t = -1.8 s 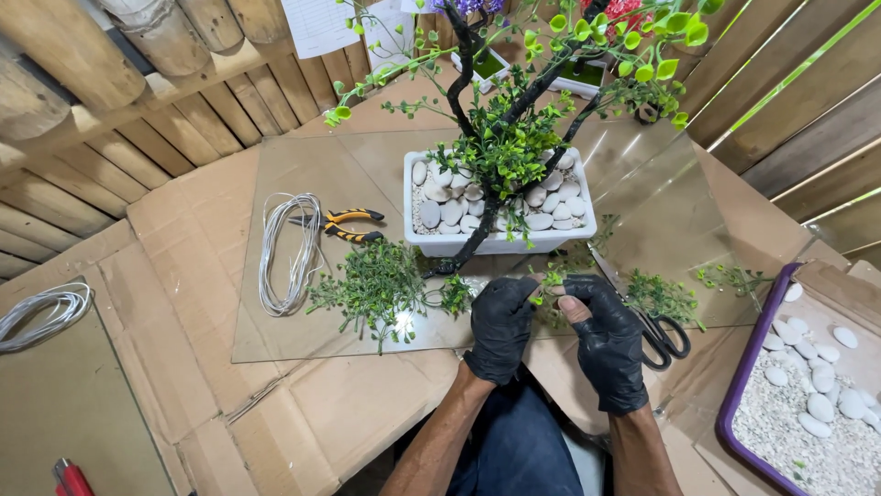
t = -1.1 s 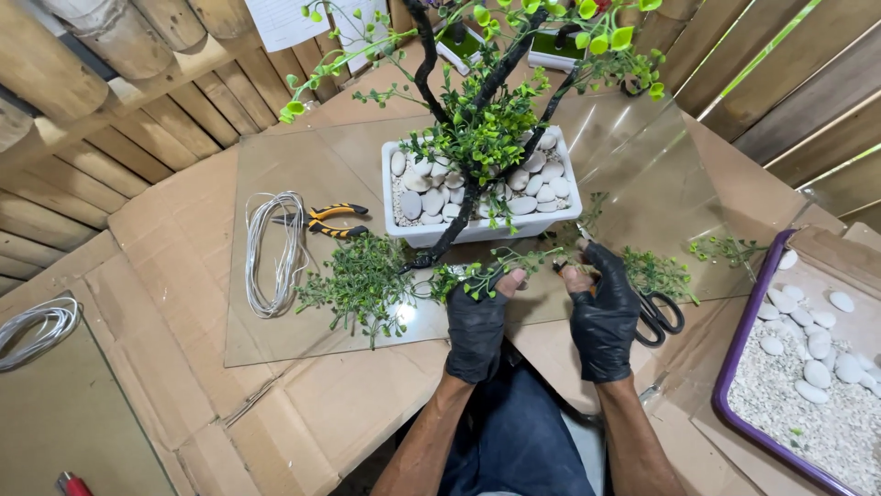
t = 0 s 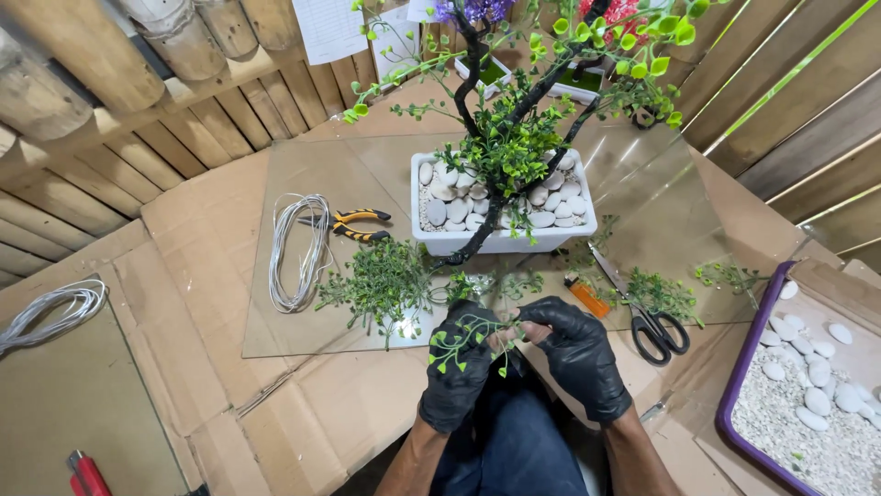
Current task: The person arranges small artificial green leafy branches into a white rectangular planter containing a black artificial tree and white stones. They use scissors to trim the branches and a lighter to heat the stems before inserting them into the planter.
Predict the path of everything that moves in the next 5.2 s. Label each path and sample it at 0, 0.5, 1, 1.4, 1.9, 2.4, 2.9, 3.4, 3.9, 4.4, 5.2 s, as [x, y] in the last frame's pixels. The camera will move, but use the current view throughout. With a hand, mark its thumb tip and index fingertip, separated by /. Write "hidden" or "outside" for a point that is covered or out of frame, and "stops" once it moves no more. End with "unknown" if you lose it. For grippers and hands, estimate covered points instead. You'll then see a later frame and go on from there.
green sprig with round leaves: [468, 342] [423, 307] [414, 214] [439, 198] [428, 192] [441, 202] [438, 193] [444, 193] [444, 194] [439, 186] [437, 189]
left hand: [500, 328]/[504, 331] [455, 292]/[450, 281] [449, 220]/[454, 214] [484, 216]/[470, 191] [476, 215]/[464, 187] [480, 198]/[475, 183] [463, 195]/[431, 163] [446, 191]/[447, 172] [449, 198]/[437, 172] [440, 201]/[449, 179] [494, 194]/[476, 179]
right hand: [523, 323]/[519, 321] [499, 309]/[495, 298] [527, 311]/[523, 302] [538, 316]/[535, 307] [549, 322]/[544, 314] [552, 327]/[548, 321] [553, 329]/[547, 323] [554, 331]/[548, 325] [554, 331]/[549, 326] [564, 307]/[558, 295] [516, 194]/[510, 179]

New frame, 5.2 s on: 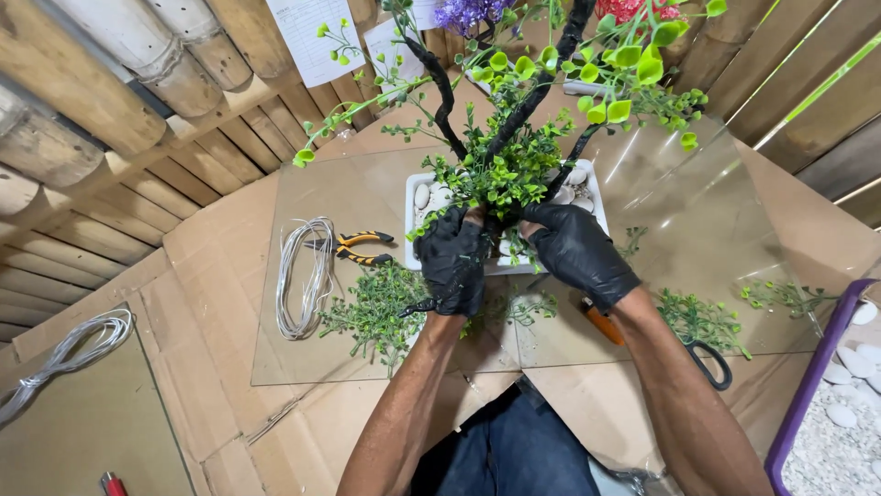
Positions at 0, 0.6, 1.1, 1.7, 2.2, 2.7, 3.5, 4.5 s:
left hand: [500, 220]/[480, 205] [481, 211]/[473, 213] [491, 225]/[470, 211] [486, 206]/[483, 212] [479, 218]/[475, 222] [483, 208]/[464, 205] [489, 223]/[469, 208] [483, 235]/[468, 219]

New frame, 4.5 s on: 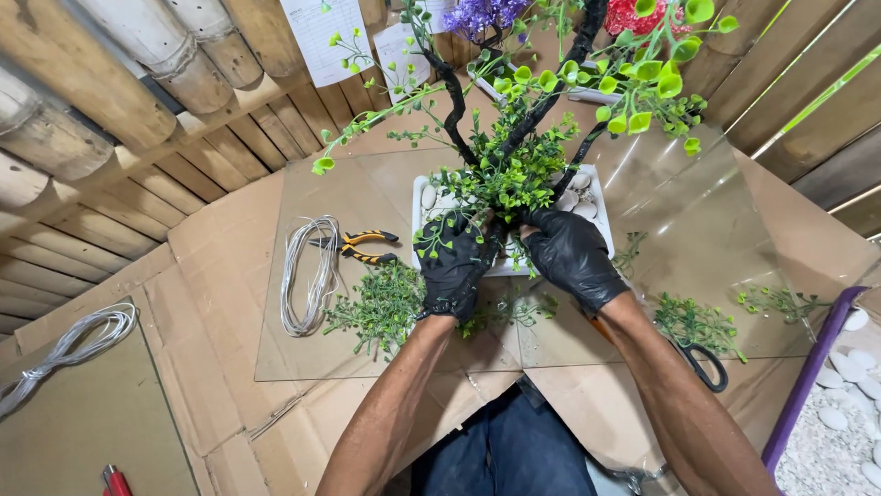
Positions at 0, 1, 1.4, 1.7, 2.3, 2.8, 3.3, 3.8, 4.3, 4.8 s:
left hand: [488, 235]/[473, 219] [489, 228]/[474, 213] [490, 235]/[472, 213] [489, 242]/[470, 216] [483, 224]/[471, 219] [481, 221]/[464, 211] [485, 230]/[472, 209] [488, 259]/[459, 230] [424, 292]/[418, 278] [451, 359]/[448, 349]
right hand: [522, 230]/[522, 220] [523, 232]/[523, 220] [523, 232]/[524, 219] [521, 232]/[523, 219] [525, 231]/[520, 218] [522, 230]/[517, 217] [521, 230]/[517, 219] [528, 237]/[526, 216] [598, 305]/[593, 283] [602, 373]/[600, 365]

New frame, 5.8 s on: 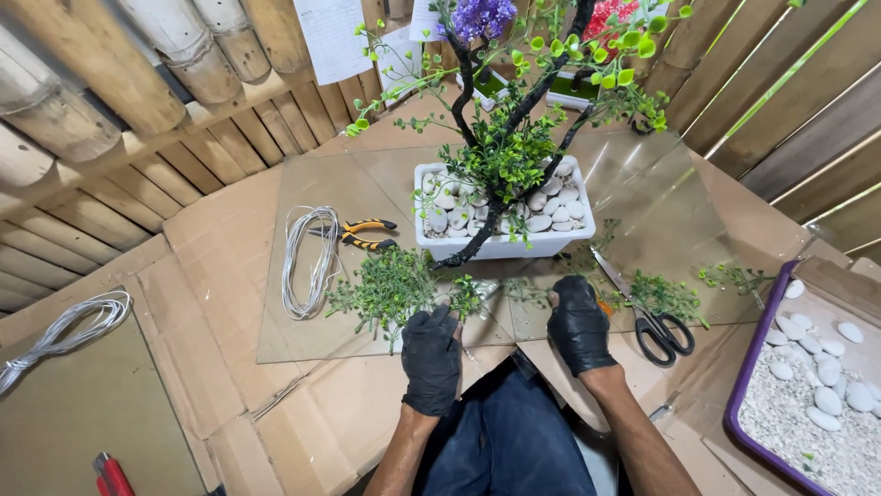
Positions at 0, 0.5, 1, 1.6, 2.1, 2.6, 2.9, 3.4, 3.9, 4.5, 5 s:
small green leafy sprig: [527, 291] [572, 285] [550, 398] [553, 420] [570, 425] [536, 390] [541, 383] [541, 402] [558, 393] [550, 415] [483, 380]
left hand: [462, 322]/[456, 318] [466, 343]/[464, 321] [529, 394]/[552, 377] [550, 435]/[549, 401] [560, 448]/[563, 419] [550, 422]/[540, 389] [558, 420]/[557, 395] [568, 429]/[557, 391] [555, 417]/[557, 397] [536, 415]/[492, 358] [531, 381]/[534, 373]
right hand: [550, 291]/[555, 287] [589, 335]/[591, 330] [559, 401]/[560, 404] [576, 405]/[566, 426] [604, 407]/[585, 405] [547, 459]/[534, 409] [538, 445]/[532, 428] [579, 442]/[568, 433] [591, 434]/[587, 412] [552, 411]/[550, 400] [536, 381]/[534, 369]

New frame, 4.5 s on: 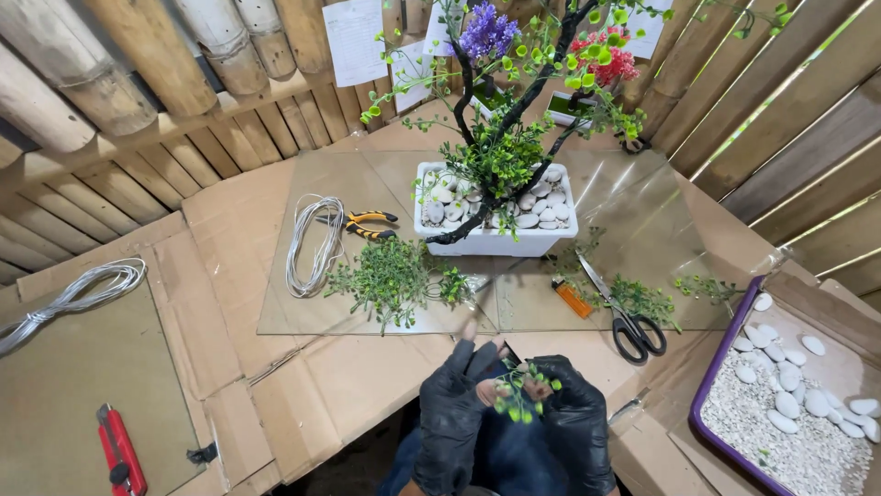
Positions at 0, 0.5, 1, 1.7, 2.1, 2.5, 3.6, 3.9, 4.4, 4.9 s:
small green leafy sprig: [523, 390] [465, 352] [393, 288] [346, 233] [393, 214] [385, 204] [446, 187] [452, 179] hidden hidden
left hand: [509, 385]/[473, 333] [505, 350]/[509, 344] [439, 293]/[438, 292] [406, 216]/[403, 212] [460, 194]/[444, 196] [458, 184]/[447, 191] [429, 209]/[435, 216] [456, 202]/[451, 190] [482, 183]/[480, 166] [484, 196]/[475, 169]
right hand: [523, 382]/[522, 371] [511, 356]/[510, 346] [485, 338]/[487, 325] [514, 306]/[509, 295] [461, 218]/[462, 202] [457, 202]/[459, 191] [490, 199]/[487, 188] [490, 198]/[491, 188] [488, 194]/[488, 188] [503, 224]/[502, 197]

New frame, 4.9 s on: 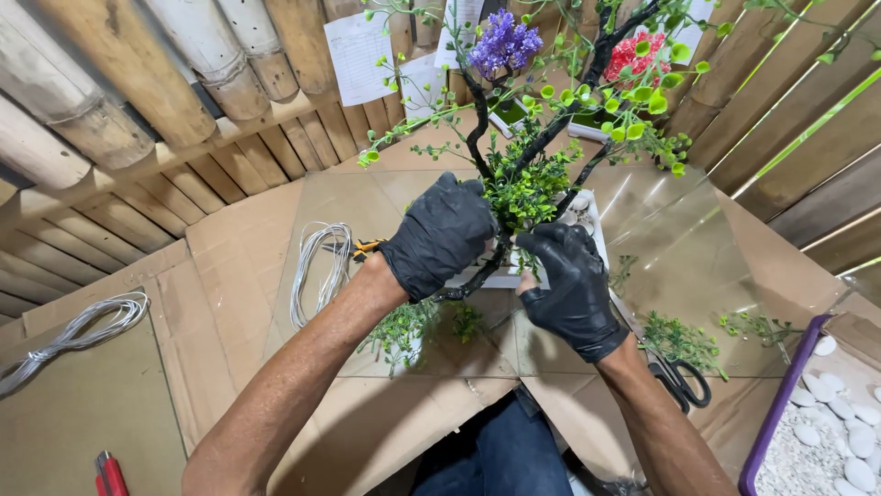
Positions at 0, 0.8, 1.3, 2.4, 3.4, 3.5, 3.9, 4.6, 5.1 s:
left hand: [498, 230]/[489, 200] [496, 245]/[480, 212] [493, 246]/[479, 213] [492, 244]/[479, 240] [502, 250]/[486, 246] [498, 253]/[485, 248] [505, 254]/[492, 240] [504, 243]/[493, 241] [494, 217]/[490, 225]
right hand: [519, 270]/[518, 241] [499, 259]/[507, 239] [498, 259]/[507, 240] [499, 261]/[509, 242] [498, 263]/[507, 244] [498, 262]/[507, 244] [499, 260]/[505, 243] [497, 258]/[505, 242] [513, 270]/[530, 246]

